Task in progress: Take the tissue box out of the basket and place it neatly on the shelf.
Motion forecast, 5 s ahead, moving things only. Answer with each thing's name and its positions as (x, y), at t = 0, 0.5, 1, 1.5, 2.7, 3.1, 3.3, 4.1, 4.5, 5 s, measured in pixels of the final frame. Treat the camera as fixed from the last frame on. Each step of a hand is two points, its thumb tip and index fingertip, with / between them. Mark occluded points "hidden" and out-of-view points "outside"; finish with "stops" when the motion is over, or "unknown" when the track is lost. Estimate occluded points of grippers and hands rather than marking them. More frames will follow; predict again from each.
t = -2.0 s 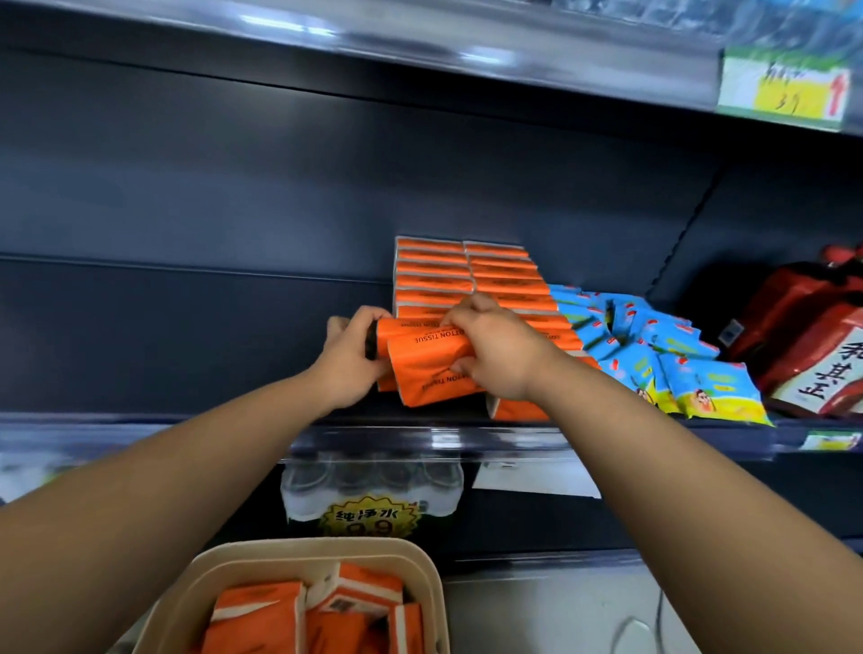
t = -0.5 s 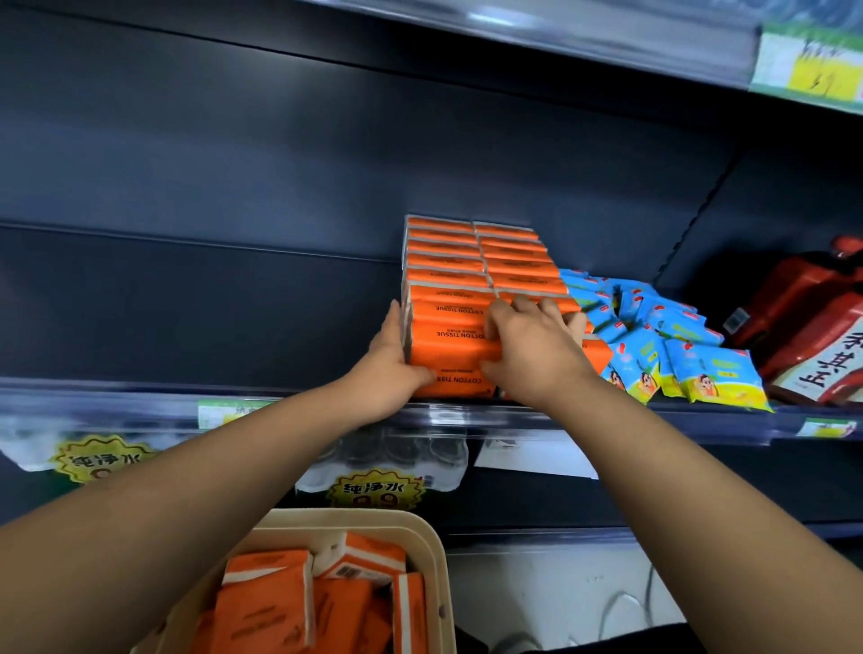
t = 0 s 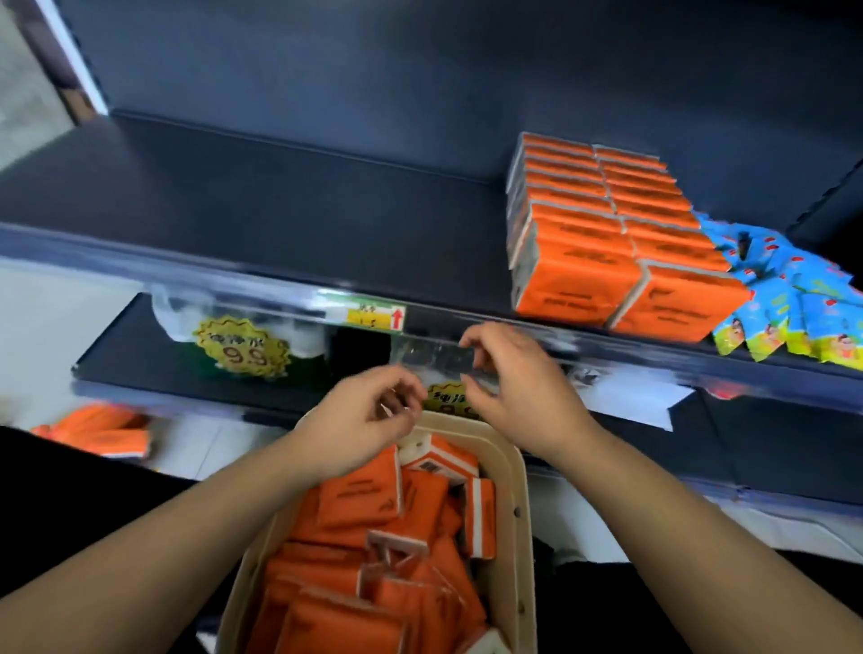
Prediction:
orange tissue pack: (361, 491) (365, 488) (358, 502) (361, 497) (470, 140) (483, 156) (485, 148) (482, 129) stops
orange tissue pack: (418, 506) (418, 506) (417, 502) (431, 485) (454, 223) (454, 230) (453, 207) (468, 180) (469, 177) (480, 165)
left hand: (415, 413)/(426, 400) (352, 511)/(356, 451) (361, 513)/(339, 458) (331, 489)/(350, 451) (444, 131)/(457, 109) (468, 135)/(462, 134) (465, 124)/(463, 117) (472, 151)/(479, 144) (466, 150)/(464, 142) (445, 248)/(446, 212)
right hand: (465, 379)/(460, 347) (420, 538)/(441, 502) (393, 505)/(426, 504) (426, 503)/(442, 466) (485, 199)/(478, 164) (497, 193)/(487, 156) (490, 177)/(481, 141) (498, 142)/(494, 116) (488, 155)/(488, 128) (465, 241)/(463, 211)

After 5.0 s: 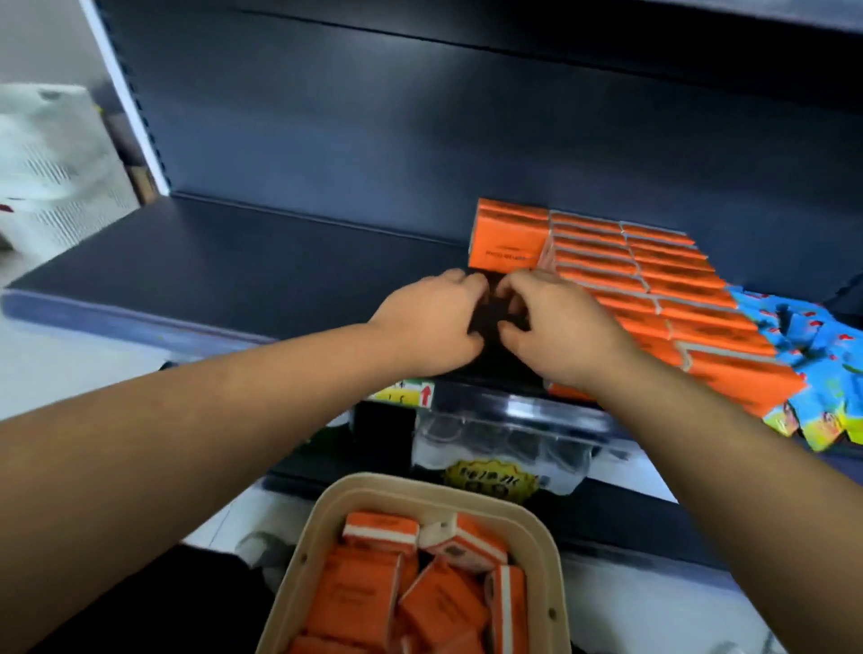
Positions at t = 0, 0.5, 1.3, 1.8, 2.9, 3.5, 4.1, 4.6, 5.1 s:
orange tissue pack: (356, 593) (356, 593) (369, 604) (363, 618) (507, 242) (513, 257) (507, 245) (502, 234) (502, 234)
orange tissue pack: hidden outside outside outside (548, 400) (545, 409) (479, 262) (498, 272) (497, 273)
left hand: (478, 332)/(478, 296) (420, 535)/(426, 490) (358, 607)/(369, 558) (358, 622)/(369, 576) (496, 234)/(511, 202) (501, 257)/(477, 212) (445, 211)/(449, 222) (475, 289)/(471, 261) (478, 294)/(469, 252)
right hand: (498, 326)/(496, 295) (476, 526)/(479, 484) outside outside/(484, 637) (560, 423)/(527, 343) (563, 430)/(540, 373) (493, 260)/(485, 217) (511, 257)/(498, 228) (535, 262)/(526, 218)

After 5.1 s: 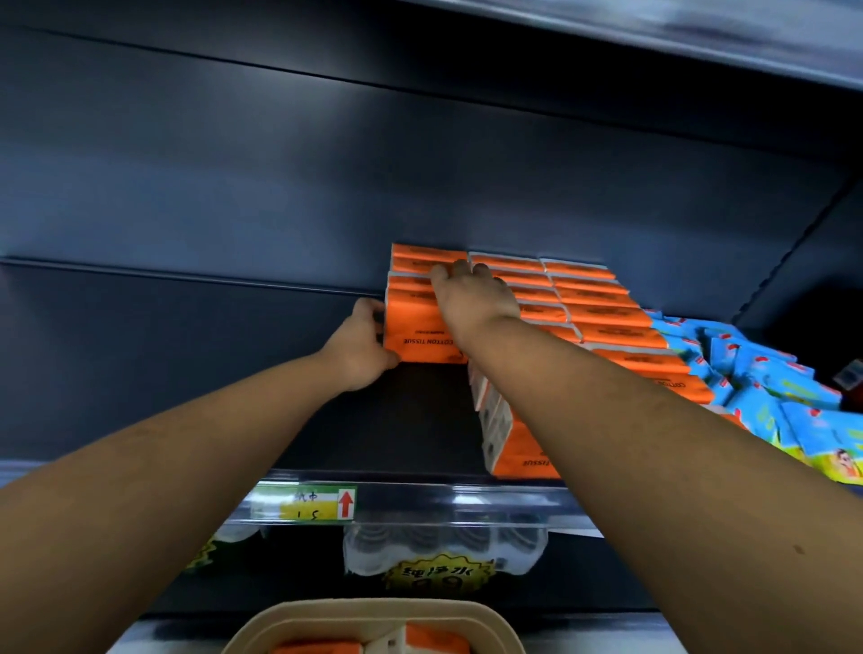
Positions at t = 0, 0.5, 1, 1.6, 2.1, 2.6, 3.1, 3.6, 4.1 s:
left hand: (401, 357)/(386, 308) (380, 368)/(370, 298) (356, 499)/(347, 404) outside outside/(319, 625) outside/(317, 648) outside outside outside/(326, 653)
right hand: (460, 316)/(445, 266) (434, 350)/(436, 285) (420, 486)/(428, 399) outside outside/(432, 635) outside outside outside outside

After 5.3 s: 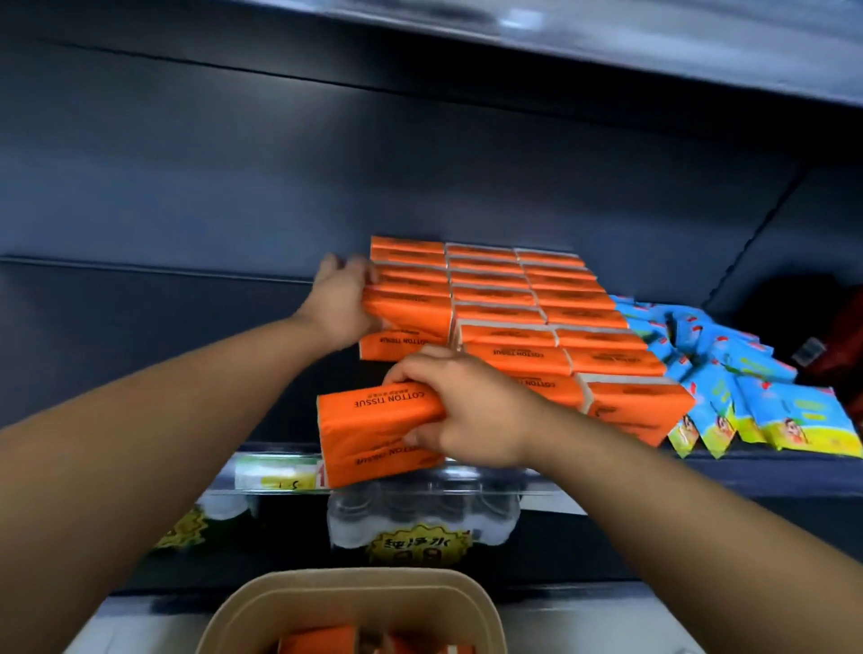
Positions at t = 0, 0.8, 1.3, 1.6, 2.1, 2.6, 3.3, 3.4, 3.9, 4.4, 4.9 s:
orange tissue pack: (380, 432) (394, 346) (405, 336) stops
orange tissue pack: outside outside outside outside outside outside outside outside outside (351, 444) (380, 372)
orange tissue pack: hidden hidden hidden outside outside outside outside outside outside (428, 411) (492, 298)
left hand: (390, 323)/(373, 279) (367, 373)/(349, 353) (352, 413)/(348, 363) (349, 599)/(354, 542) outside outside outside outside outside (300, 442)/(329, 401) (355, 372)/(365, 341)
right hand: (400, 438)/(376, 384) (423, 347)/(410, 300) (369, 365)/(366, 310) (370, 584)/(357, 535) outside outside outside outside outside/(413, 619) (449, 438)/(447, 386) (520, 322)/(530, 277)

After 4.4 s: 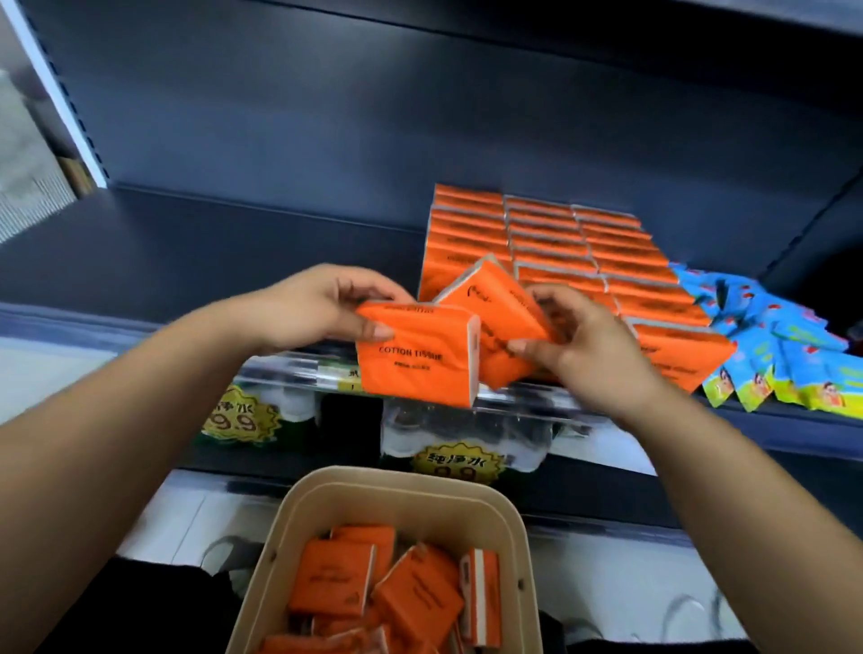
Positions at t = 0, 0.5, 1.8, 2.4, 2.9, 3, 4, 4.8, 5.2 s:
orange tissue pack: (418, 353) (445, 300) (467, 280) stops
orange tissue pack: (496, 317) (560, 226) (466, 323) stops
orange tissue pack: outside outside outside outside outside outside (298, 640) (322, 350) (330, 217)
orange tissue pack: outside outside outside outside outside outside outside (350, 453) (319, 339)
left hand: (383, 339)/(408, 309) (423, 295)/(433, 270) (441, 256)/(475, 274) (393, 359)/(392, 350) (376, 621)/(372, 599) (366, 640)/(350, 629) (288, 632)/(316, 586) (275, 367)/(303, 308) (293, 213)/(279, 183)
right hand: (507, 347)/(510, 302) (582, 250)/(595, 212) (508, 313)/(490, 286) (481, 355)/(486, 329) (413, 582)/(417, 555) (421, 615)/(414, 588) outside/(424, 623) (388, 455)/(382, 400) (355, 356)/(349, 307)

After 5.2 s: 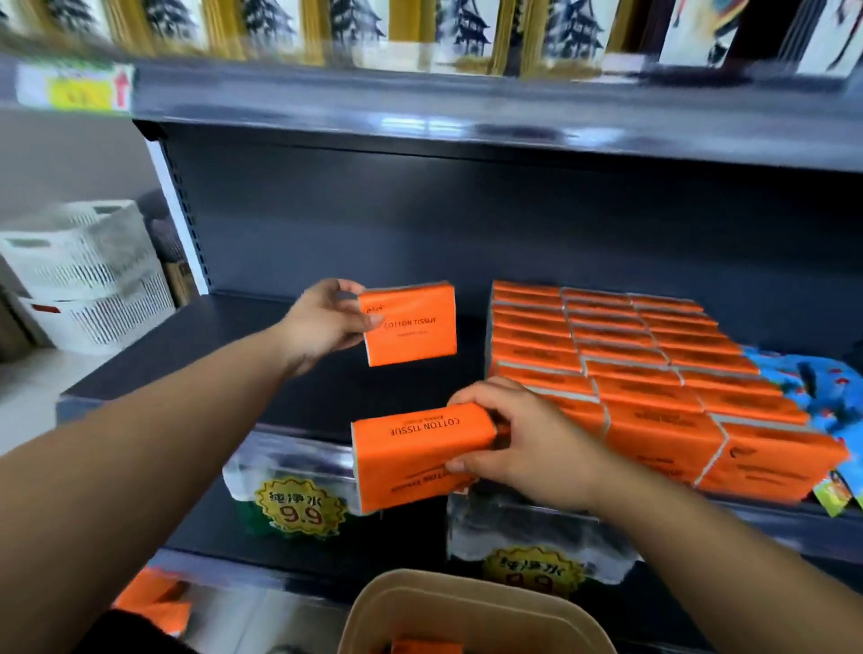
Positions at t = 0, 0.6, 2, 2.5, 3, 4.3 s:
orange tissue pack: (409, 324) (457, 299) (455, 279) (455, 279) (455, 279) hidden
orange tissue pack: (422, 456) (406, 423) (452, 308) (454, 306) (461, 324) (461, 324)
left hand: (377, 322)/(366, 296) (434, 279)/(435, 275) (435, 266)/(460, 282) (441, 312)/(430, 289) (449, 431)/(435, 398) outside
right hand: (445, 465)/(437, 416) (432, 436)/(420, 392) (480, 307)/(473, 276) (470, 305)/(472, 271) (484, 447)/(476, 392) outside

